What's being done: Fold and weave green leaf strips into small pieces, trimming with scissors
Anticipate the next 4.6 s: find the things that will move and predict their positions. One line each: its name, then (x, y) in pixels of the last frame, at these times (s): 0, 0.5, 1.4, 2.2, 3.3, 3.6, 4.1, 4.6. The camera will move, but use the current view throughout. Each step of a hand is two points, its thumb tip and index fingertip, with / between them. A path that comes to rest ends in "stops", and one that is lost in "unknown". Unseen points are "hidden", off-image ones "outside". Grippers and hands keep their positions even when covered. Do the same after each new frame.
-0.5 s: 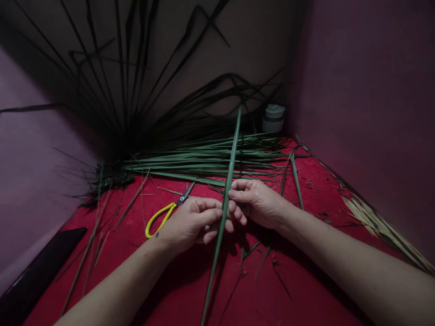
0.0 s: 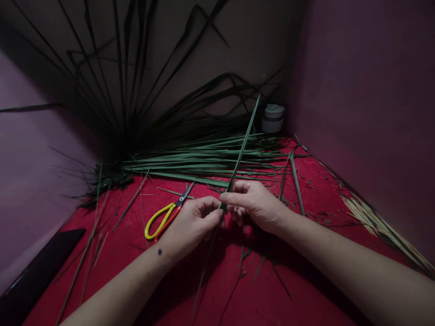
long green leaf strip: (226, 195) (230, 190) (247, 184) (257, 184) (238, 183) (242, 170) (238, 174) (232, 167)
left hand: (228, 211)/(227, 218) (226, 206)/(221, 218) (228, 223)/(222, 224) (218, 231)/(212, 234) (227, 223)/(222, 225) (229, 225)/(224, 228) (231, 221)/(224, 226) (211, 209)/(214, 212)
right hand: (222, 197)/(229, 201) (228, 190)/(231, 194) (272, 149)/(274, 151) (300, 136)/(296, 137) (230, 193)/(233, 192) (232, 187)/(234, 186) (225, 204)/(224, 196) (225, 203)/(223, 198)

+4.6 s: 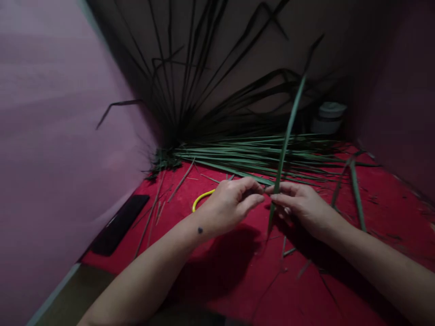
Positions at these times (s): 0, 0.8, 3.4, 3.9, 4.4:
left hand: (264, 197)/(264, 201) (133, 209)/(116, 207) (117, 224)/(119, 210) (93, 229)/(89, 219) (109, 213)/(106, 203)

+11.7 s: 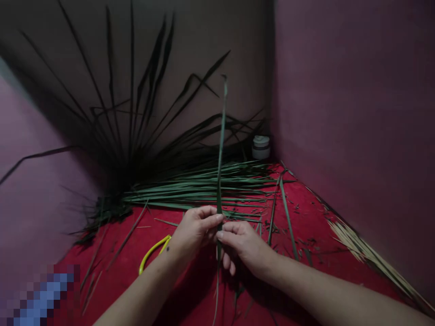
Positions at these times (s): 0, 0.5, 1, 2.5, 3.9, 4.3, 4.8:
long green leaf strip: (219, 194) (209, 186) (234, 202) (235, 218) (236, 217) (233, 218) (247, 202)
left hand: (227, 215)/(222, 221) (214, 208)/(208, 208) (232, 225)/(230, 232) unknown
right hand: (218, 234)/(218, 245) (218, 246)/(215, 242) (229, 207)/(229, 209) (231, 228)/(230, 219) (231, 227)/(229, 220) (230, 226)/(228, 220) (246, 190)/(250, 194)

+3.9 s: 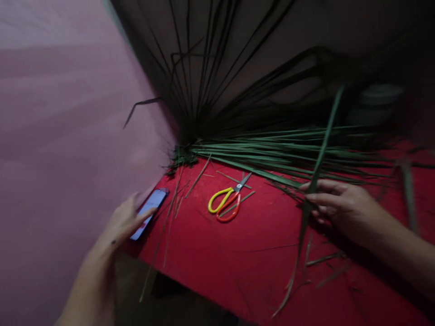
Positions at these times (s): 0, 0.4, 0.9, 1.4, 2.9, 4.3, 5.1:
long green leaf strip: (313, 186) (313, 186) (342, 171) (363, 169) (302, 186) (302, 191) (306, 191)
left hand: (153, 206)/(141, 193) (301, 203)/(293, 202) (324, 219)/(301, 219) (321, 231)/(304, 225) (304, 178)/(295, 182) (302, 190)/(296, 191) (307, 197)/(304, 199)
right hand: (304, 194)/(299, 187) (308, 193)/(304, 186) (344, 156)/(346, 163) (380, 138)/(372, 148) (302, 190)/(305, 192) (303, 194)/(304, 197) (305, 190)/(309, 192)

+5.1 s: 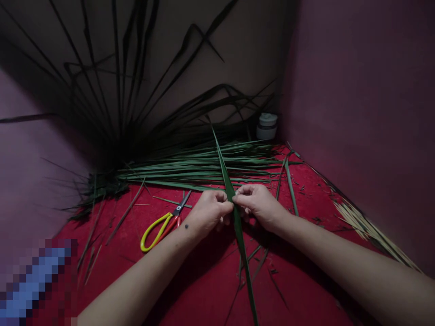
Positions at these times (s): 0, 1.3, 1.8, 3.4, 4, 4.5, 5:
long green leaf strip: (234, 203) (235, 202) (232, 192) (263, 187) (264, 167) (291, 92) (186, 144)
left hand: (235, 208)/(233, 211) (235, 197)/(232, 200) (233, 192)/(226, 195) (149, 84)/(158, 91) (234, 213)/(238, 216) unknown
right hand: (233, 202)/(236, 203) (236, 193)/(238, 195) (234, 194)/(233, 193) (261, 185)/(256, 191) (264, 155)/(259, 158) (305, 62)/(304, 55) (186, 135)/(180, 137)

